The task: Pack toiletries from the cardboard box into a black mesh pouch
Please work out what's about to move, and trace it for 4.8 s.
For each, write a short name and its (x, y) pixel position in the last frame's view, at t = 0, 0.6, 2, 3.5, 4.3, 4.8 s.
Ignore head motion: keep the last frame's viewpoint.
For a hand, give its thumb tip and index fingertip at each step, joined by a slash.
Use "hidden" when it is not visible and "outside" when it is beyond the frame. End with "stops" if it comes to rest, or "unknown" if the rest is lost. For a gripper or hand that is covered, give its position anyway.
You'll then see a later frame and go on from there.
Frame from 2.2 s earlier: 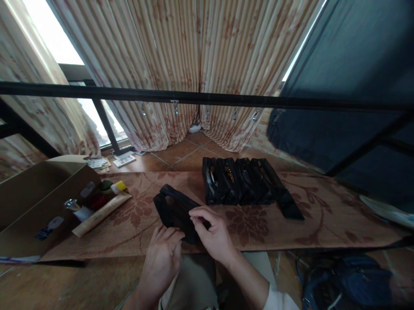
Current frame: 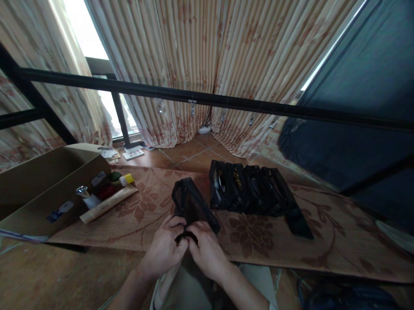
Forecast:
black mesh pouch: (193, 208) (191, 208) (187, 212) (192, 199) (197, 200) (196, 200)
left hand: (182, 237)/(188, 241) (178, 236)/(183, 239) (113, 220)/(108, 211) (177, 219)/(172, 203) (185, 221)/(184, 211) (188, 231)/(186, 214)
right hand: (190, 238)/(184, 234) (188, 242)/(186, 228) (185, 235)/(182, 240) (187, 226)/(187, 228) (194, 228)/(193, 223) (185, 230)/(186, 232)

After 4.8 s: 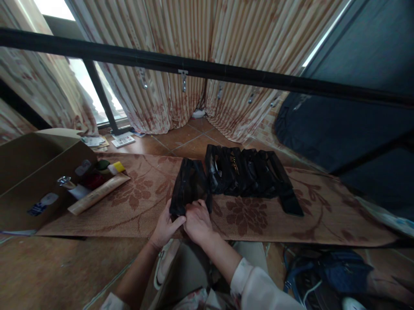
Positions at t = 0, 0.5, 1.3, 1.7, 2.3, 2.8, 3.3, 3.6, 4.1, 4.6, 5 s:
left hand: (184, 216)/(181, 200) (177, 209)/(180, 201) (176, 212)/(179, 201) (176, 212)/(180, 202) (176, 209)/(178, 200) stops
right hand: (181, 216)/(182, 217) (180, 217)/(180, 218) (181, 220)/(178, 217) (181, 220)/(176, 215) (181, 219)/(178, 217) (180, 219)/(179, 217) (181, 219)/(180, 218) (182, 221)/(178, 216) (181, 224)/(172, 211) (181, 223)/(177, 213) (183, 219)/(180, 220)

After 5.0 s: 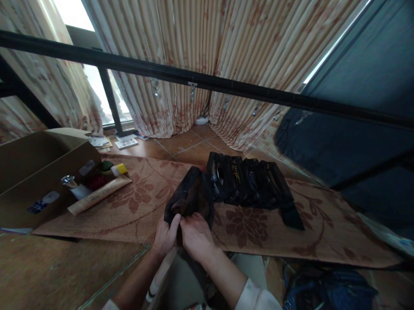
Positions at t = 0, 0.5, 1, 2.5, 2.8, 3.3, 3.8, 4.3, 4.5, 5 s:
beige cosmetic tube: (100, 195) (100, 195) (100, 195) (164, 225) (170, 230) (171, 233) (177, 235) (179, 238) stops
left hand: (178, 214)/(180, 208) (178, 216)/(179, 205) (143, 219)/(141, 207) (165, 262)/(176, 239) (166, 272)/(182, 249) (164, 278)/(182, 263) (166, 246)/(185, 253) (170, 242)/(189, 251) (170, 242)/(187, 254) (175, 241)/(186, 255)
right hand: (183, 226)/(180, 227) (181, 229)/(178, 228) (186, 227)/(181, 224) (177, 226)/(178, 226) (175, 229)/(178, 229) (174, 227)/(178, 226) (174, 230)/(177, 233) (174, 229)/(176, 232) (175, 228)/(176, 231) (177, 226)/(177, 230)

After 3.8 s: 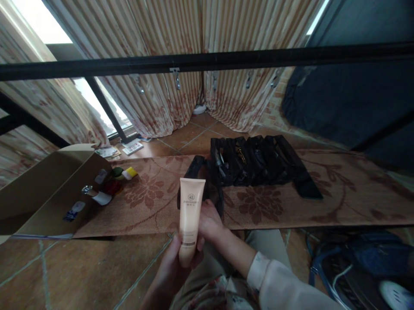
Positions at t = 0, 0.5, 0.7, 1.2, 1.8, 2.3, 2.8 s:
beige cosmetic tube: (190, 220) (192, 223) (192, 222) (194, 223) (193, 221) (197, 222) (198, 222)
left hand: (181, 231)/(200, 235) (184, 228)/(203, 233) (184, 228)/(202, 236) (188, 226)/(201, 237) (186, 223)/(206, 222) (192, 225)/(208, 226) (195, 225)/(206, 232)
right hand: (188, 218)/(192, 220) (188, 217)/(191, 219) (188, 216)/(191, 218) (190, 214)/(191, 217) (190, 217)/(191, 220) (191, 214)/(190, 215) (193, 209)/(189, 213)

